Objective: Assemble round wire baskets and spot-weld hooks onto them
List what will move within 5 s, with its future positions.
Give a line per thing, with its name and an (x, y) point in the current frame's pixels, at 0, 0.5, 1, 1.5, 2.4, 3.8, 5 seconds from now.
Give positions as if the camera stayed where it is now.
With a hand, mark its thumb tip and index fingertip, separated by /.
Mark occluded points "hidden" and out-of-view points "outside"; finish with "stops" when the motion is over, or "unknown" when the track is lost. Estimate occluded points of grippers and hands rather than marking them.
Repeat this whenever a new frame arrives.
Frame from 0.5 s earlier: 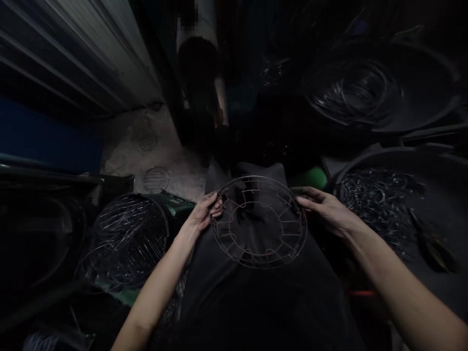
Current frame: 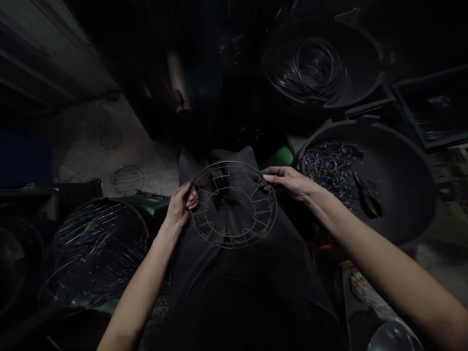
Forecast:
round wire basket frame: (233, 205) (234, 202) (225, 183) (220, 184) (221, 184) (224, 193) (226, 200)
left hand: (194, 183)/(197, 187) (196, 181)/(195, 190) (180, 183)/(185, 182) (177, 184)/(182, 184) (178, 185)/(182, 188) (177, 191)/(180, 204) (179, 199)/(188, 206)
right hand: (262, 180)/(261, 177) (265, 186)/(261, 179) (258, 206)/(257, 197) (251, 199)/(252, 191) (240, 215)/(244, 209) (267, 210)/(262, 212) (258, 227)/(261, 217)

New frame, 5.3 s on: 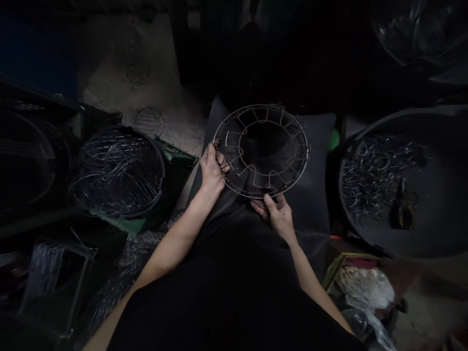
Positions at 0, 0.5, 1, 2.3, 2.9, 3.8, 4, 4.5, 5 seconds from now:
round wire basket frame: (260, 152) (257, 149) (267, 174) (265, 173) (253, 173) (246, 169) (248, 170) (246, 167) (245, 165)
left hand: (212, 140)/(220, 144) (209, 137)/(214, 153) (218, 137)/(227, 142) (235, 115)/(243, 129) (212, 130)/(216, 125) (200, 155)/(204, 148) (200, 155)/(204, 147) (200, 159)/(204, 151) (204, 162)/(202, 151)
right hand: (265, 194)/(268, 184) (260, 197)/(260, 189) (330, 132)/(309, 138) (322, 145)/(314, 146) (296, 149)/(292, 144) (283, 143)/(278, 136) (285, 144)/(279, 134) (284, 142)/(277, 133) (289, 145)/(284, 140)

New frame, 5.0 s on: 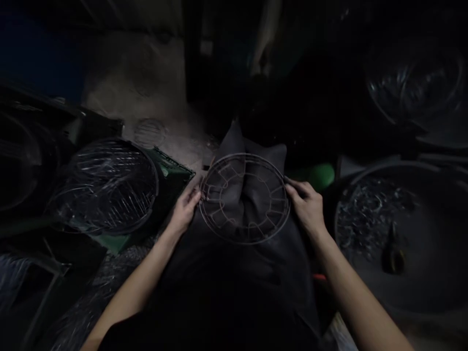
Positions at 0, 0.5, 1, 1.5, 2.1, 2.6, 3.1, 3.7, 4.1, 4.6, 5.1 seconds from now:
round wire basket frame: (244, 198) (250, 191) (245, 194) (255, 183) (241, 193) (260, 229) (274, 247) (270, 253) (270, 252) (278, 257) (279, 270)
left hand: (202, 191)/(201, 177) (214, 187)/(211, 177) (206, 187)/(202, 179) (203, 181)/(199, 174) (190, 181)/(189, 181) (208, 188)/(214, 181) (218, 200)/(223, 197) (221, 206)/(225, 202) (219, 207)/(223, 201) (226, 206)/(231, 202) (235, 217)/(243, 213)
right hand: (289, 184)/(284, 177) (292, 213)/(290, 199) (286, 205)/(289, 201) (317, 191)/(312, 184) (281, 226)/(276, 213) (330, 210)/(307, 192) (349, 231)/(323, 191) (342, 236)/(326, 203) (343, 235)/(318, 203) (362, 233)/(329, 198) (323, 224)/(298, 215)

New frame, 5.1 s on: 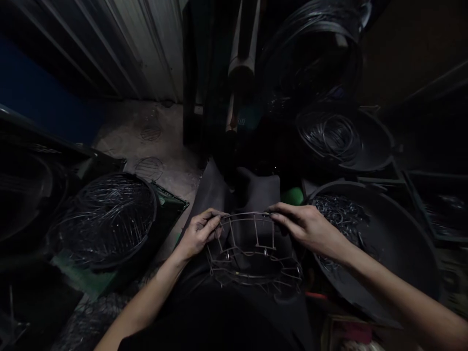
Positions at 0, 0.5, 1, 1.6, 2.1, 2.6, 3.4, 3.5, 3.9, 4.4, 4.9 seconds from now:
round wire basket frame: (253, 253) (260, 239) (260, 223) (251, 206) (244, 212) (236, 219) (238, 213) (238, 211) (240, 208) (242, 209) (252, 194)
round wire grate with parallel bars: hidden hidden hidden hidden (103, 227) (91, 223) (242, 205) (242, 204) (241, 203) (242, 202) (249, 212)
left hand: (221, 217)/(228, 218) (213, 230)/(221, 222) (215, 215)/(221, 199) (209, 184)/(214, 183) (104, 215)/(95, 210) (58, 228)/(63, 221) (227, 175)/(230, 173) (226, 176)/(229, 175) (221, 186)/(223, 179) (220, 188)/(221, 175) (222, 193)/(229, 154)
right hand: (273, 214)/(262, 214) (282, 198)/(277, 199) (292, 195)/(299, 197) unknown

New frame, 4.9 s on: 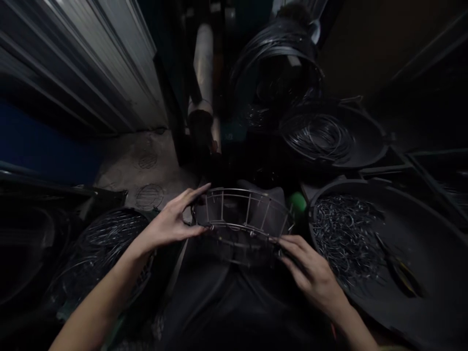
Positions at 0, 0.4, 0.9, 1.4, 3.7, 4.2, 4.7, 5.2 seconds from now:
round wire basket frame: (241, 222) (240, 215) (243, 214) (239, 210) (244, 219) (240, 214) (237, 212) (232, 192)
round wire grate with parallel bars: (241, 244) (240, 230) (241, 228) (240, 225) (241, 234) (238, 226) (236, 225) (231, 205)
left hand: (210, 227)/(211, 185) (213, 222)/(214, 197) (231, 225)/(234, 186) (223, 218)/(228, 185) (229, 224)/(229, 193) (224, 221)/(225, 190) (220, 218)/(228, 190) (215, 203)/(223, 177)
right hand: (283, 254)/(270, 242) (269, 231)/(261, 225) (265, 227)/(257, 221) (263, 221)/(250, 213) (330, 248)/(328, 244) (357, 258)/(347, 257) unknown

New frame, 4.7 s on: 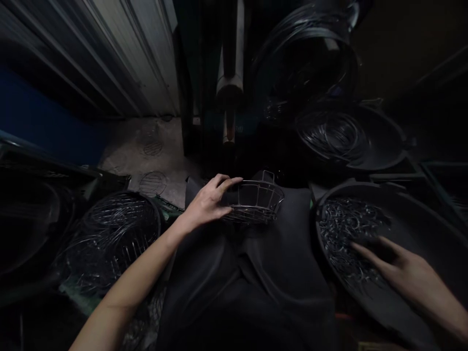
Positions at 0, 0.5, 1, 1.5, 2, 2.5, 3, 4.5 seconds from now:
round wire basket frame: (250, 201) (246, 180) (243, 180) (240, 174) (235, 161) (235, 149) (234, 148) (241, 174)
round wire grate with parallel bars: (248, 214) (244, 193) (240, 192) (236, 189) (232, 174) (231, 159) (230, 158) (242, 186)
small wire hook: hidden (250, 174) (239, 186) (239, 170) (231, 158) (231, 148) (231, 148) hidden
left hand: (231, 206)/(243, 179) (227, 190)/(239, 165) (225, 188)/(236, 164) (221, 186)/(229, 161) (216, 178)/(222, 152) (222, 166)/(222, 143) (217, 161)/(222, 145) (222, 185)/(221, 162)

